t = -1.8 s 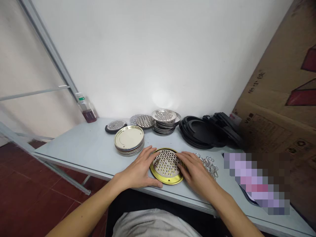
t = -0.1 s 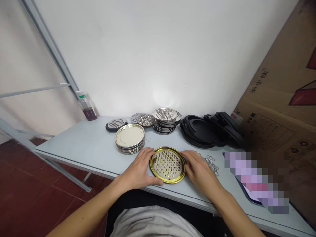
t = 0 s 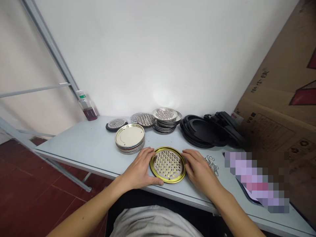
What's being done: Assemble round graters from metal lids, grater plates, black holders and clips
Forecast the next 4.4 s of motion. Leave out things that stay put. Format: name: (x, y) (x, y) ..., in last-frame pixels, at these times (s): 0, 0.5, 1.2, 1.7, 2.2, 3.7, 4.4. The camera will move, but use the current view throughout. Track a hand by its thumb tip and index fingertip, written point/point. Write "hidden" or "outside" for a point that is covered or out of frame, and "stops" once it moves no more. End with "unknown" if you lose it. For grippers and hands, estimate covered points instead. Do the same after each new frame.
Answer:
left hand: (162, 187)/(158, 153) (163, 188)/(159, 156) (164, 187)/(159, 156) (163, 187)/(159, 157) (164, 187)/(160, 158) (179, 168)/(180, 155) (172, 152)/(181, 155)

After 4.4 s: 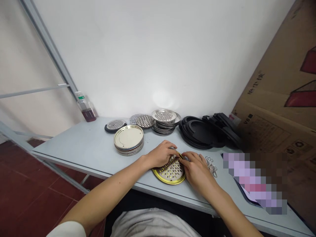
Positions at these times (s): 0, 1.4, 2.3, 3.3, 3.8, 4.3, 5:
gold-rimmed metal lid: (170, 169) (169, 167) (169, 166) (169, 165) stops
left hand: (171, 153)/(180, 156) (169, 190)/(168, 163) (167, 189)/(165, 153) (167, 190)/(163, 151) (163, 184)/(163, 148) stops
right hand: (186, 163)/(178, 160) (187, 164)/(178, 158) (188, 163)/(179, 157) (179, 179)/(182, 153) (178, 179)/(182, 155) stops

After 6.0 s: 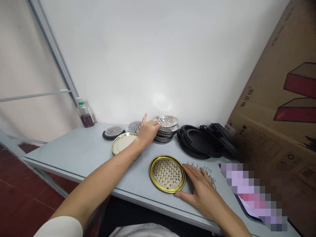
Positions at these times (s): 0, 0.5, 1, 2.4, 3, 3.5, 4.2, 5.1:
silver perforated cover: (165, 122) (180, 151) (171, 165) (166, 172) stops
left hand: (159, 126)/(161, 129) (163, 157)/(162, 154) (159, 178)/(156, 155) (155, 188)/(156, 163) (156, 191)/(158, 164) (157, 187)/(159, 166) stops
right hand: (177, 191)/(181, 166) (185, 177)/(202, 152) (180, 184)/(187, 157) (178, 190)/(181, 164) (178, 192)/(179, 167) (178, 188)/(178, 168) (178, 188)/(178, 167) (177, 190)/(178, 168)

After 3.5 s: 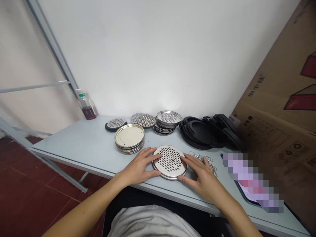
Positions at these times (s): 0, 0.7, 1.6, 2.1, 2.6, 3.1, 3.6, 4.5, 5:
silver perforated cover: (169, 161) (170, 161) (169, 160) (171, 161) (172, 161) (172, 167) stops
black round holder: (201, 132) (201, 132) (201, 132) (201, 132) (201, 132) (201, 132) (204, 132) (171, 151) (170, 154)
left hand: (160, 175)/(162, 156) (160, 174)/(163, 156) (160, 174)/(162, 156) (160, 174)/(162, 156) (160, 174)/(162, 156) (192, 142)/(195, 129) (194, 137)/(195, 131) (157, 160)/(158, 153) (157, 163)/(158, 155)

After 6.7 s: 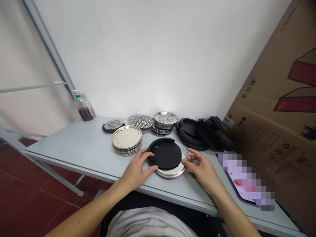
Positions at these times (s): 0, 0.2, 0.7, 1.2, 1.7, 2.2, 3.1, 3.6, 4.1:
silver perforated cover: (172, 171) (179, 165) (198, 162) (187, 159) (179, 158) (175, 160) (172, 160) (170, 159) (168, 159)
black round holder: (165, 154) (164, 154) (160, 156) (161, 158) (158, 159) (156, 159) (154, 160) stops
left hand: (155, 166)/(154, 156) (155, 166)/(153, 157) (156, 169)/(153, 162) (160, 176)/(157, 155) (160, 177)/(158, 160) (161, 177)/(162, 158) (160, 175)/(159, 149) (161, 175)/(158, 147) (161, 176)/(157, 146)
right hand: (183, 158)/(186, 149) (188, 157)/(190, 149) (217, 161)/(214, 153) (203, 156)/(199, 152) (186, 175)/(187, 155) (183, 176)/(185, 156) (182, 175)/(185, 153) (181, 174)/(183, 153) (179, 174)/(180, 154)

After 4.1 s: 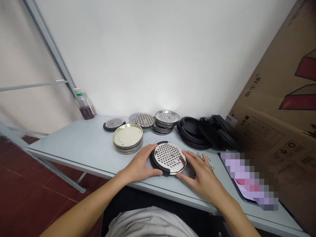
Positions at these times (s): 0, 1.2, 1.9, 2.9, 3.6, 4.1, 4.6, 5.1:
silver perforated cover: (169, 157) (169, 158) (169, 158) (170, 137) hidden hidden hidden hidden
black round holder: (155, 159) (157, 163) (157, 163) (167, 151) (168, 163) (167, 163) (168, 163) (166, 160)
left hand: (162, 174)/(159, 145) (162, 178)/(161, 151) (162, 177)/(160, 152) (151, 153)/(153, 152) (150, 161)/(149, 166) (150, 159)/(149, 163) (158, 180)/(160, 154) (157, 176)/(158, 152)
right hand: (180, 173)/(181, 152) (182, 173)/(182, 153) (183, 172)/(183, 153) (182, 173)/(182, 150) (178, 183)/(177, 156) (178, 182)/(176, 158) (179, 181)/(178, 157) (201, 160)/(198, 157)

